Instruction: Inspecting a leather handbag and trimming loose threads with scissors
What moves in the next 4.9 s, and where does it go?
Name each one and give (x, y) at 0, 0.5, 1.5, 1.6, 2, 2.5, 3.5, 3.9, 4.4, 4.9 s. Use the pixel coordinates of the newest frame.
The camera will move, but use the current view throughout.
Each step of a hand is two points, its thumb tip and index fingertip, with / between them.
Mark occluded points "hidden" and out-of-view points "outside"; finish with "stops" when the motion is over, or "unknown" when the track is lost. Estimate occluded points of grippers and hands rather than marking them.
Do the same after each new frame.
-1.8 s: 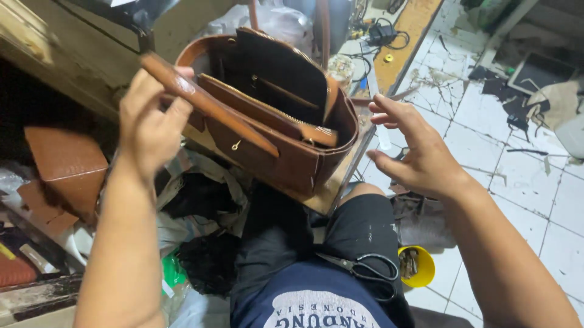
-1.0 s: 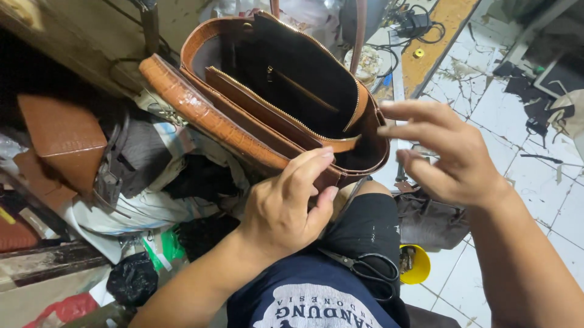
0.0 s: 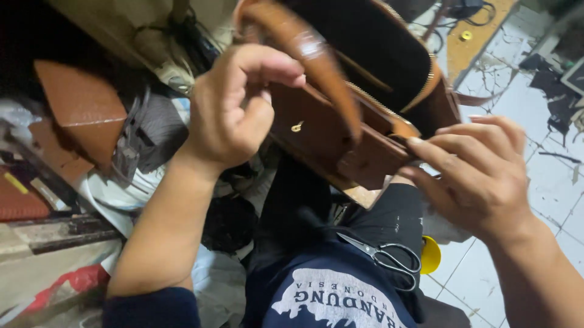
brown leather handbag with open zipper: (347, 91) (339, 81) (349, 84) (349, 85) (349, 85) (348, 85) (350, 81) (348, 76) (342, 80) (340, 81)
left hand: (259, 99)/(282, 72) (337, 121)/(352, 120) (383, 151)/(390, 133) (383, 149)/(389, 134) (383, 147)/(389, 132) (386, 145)/(391, 134) (388, 145)/(385, 137) (386, 146)/(384, 137) (356, 124)/(376, 117) (349, 126)/(339, 119)
right hand: (400, 169)/(412, 146) (390, 165)/(409, 144) (403, 162)/(422, 151) (404, 160)/(420, 151) (395, 156)/(414, 146) (397, 150)/(410, 151) (395, 148)/(404, 151) (398, 142)/(401, 145) (391, 134)/(395, 134) (378, 127)/(381, 135)

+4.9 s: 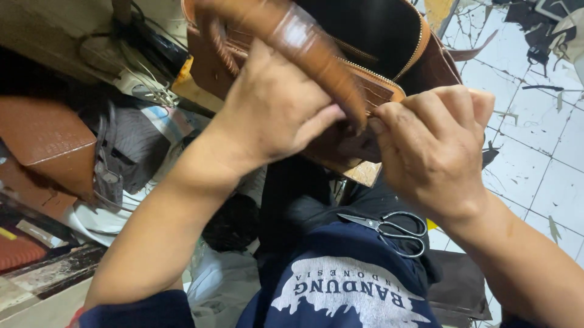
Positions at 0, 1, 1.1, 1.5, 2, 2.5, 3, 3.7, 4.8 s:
brown leather handbag with open zipper: (324, 64) (317, 78) (311, 78) (317, 76) (307, 70) (307, 70) (303, 70) (300, 65) (306, 63)
left hand: (343, 113)/(330, 107) (189, 86)/(183, 71) (208, 70)/(217, 60) (251, 75)/(252, 66) (246, 74)/(246, 71) (250, 72)/(245, 73) (230, 70)/(224, 63) (202, 54)/(203, 45) (192, 44)/(199, 16)
right hand: (376, 108)/(382, 117) (390, 106)/(378, 108) (395, 105)/(379, 105) (354, 113)/(367, 106) (302, 90)/(270, 57) (282, 77)/(260, 89) (271, 78)/(267, 85) (264, 74)/(255, 79) (314, 89)/(334, 78)

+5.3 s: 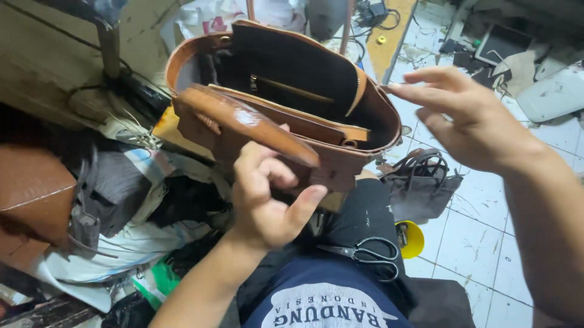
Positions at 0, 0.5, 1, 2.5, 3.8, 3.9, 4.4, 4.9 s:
brown leather handbag with open zipper: (285, 109) (272, 127) (260, 141) (263, 122) (263, 136) (267, 134) (262, 116) (262, 113)
left hand: (313, 187)/(275, 155) (275, 154)/(280, 148) (308, 198)/(321, 190) (335, 157)/(326, 153) (321, 173)/(333, 158) (322, 179)/(333, 161) (350, 194)/(334, 181) (335, 194)/(329, 172)
right hand: (425, 113)/(395, 89) (391, 158)/(392, 136) (340, 193)/(345, 190) (343, 183)/(349, 170) (344, 181)/(345, 168) (356, 173)/(363, 155) (356, 150)/(344, 128) (348, 141)/(342, 117)

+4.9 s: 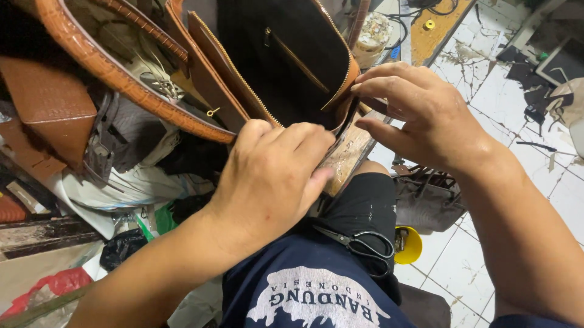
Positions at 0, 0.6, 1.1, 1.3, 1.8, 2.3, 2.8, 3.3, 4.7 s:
brown leather handbag with open zipper: (269, 68) (262, 88) (266, 88) (267, 87) (273, 98) (279, 101) (270, 89) (271, 79) (274, 68)
left hand: (329, 172)/(326, 146) (292, 177)/(296, 140) (292, 171)/(303, 149) (298, 172)/(304, 148) (305, 165)/(303, 151) (302, 160)/(297, 155) (293, 160)/(295, 156) (297, 157)/(298, 155) (319, 146)/(318, 139)
right hand: (357, 120)/(355, 91) (315, 163)/(315, 149) (309, 168)/(320, 156) (311, 167)/(323, 159) (312, 167)/(323, 160) (323, 178)/(334, 153) (356, 151)/(348, 96) (358, 116)/(349, 92) (347, 140)/(343, 132)

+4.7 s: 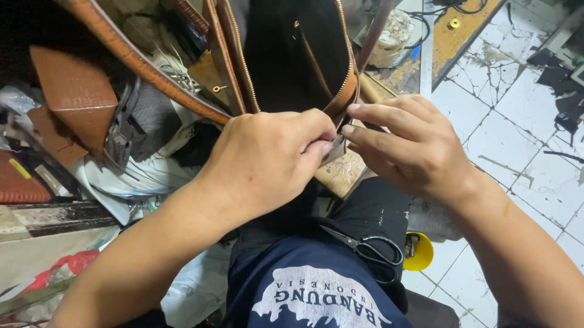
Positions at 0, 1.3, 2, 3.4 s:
left hand: (325, 145)/(325, 138) (342, 136)/(332, 142) (342, 128)/(331, 139) (336, 153)/(324, 138)
right hand: (355, 141)/(351, 132) (360, 106)/(341, 100) (354, 99)/(341, 105) (353, 116)/(336, 114)

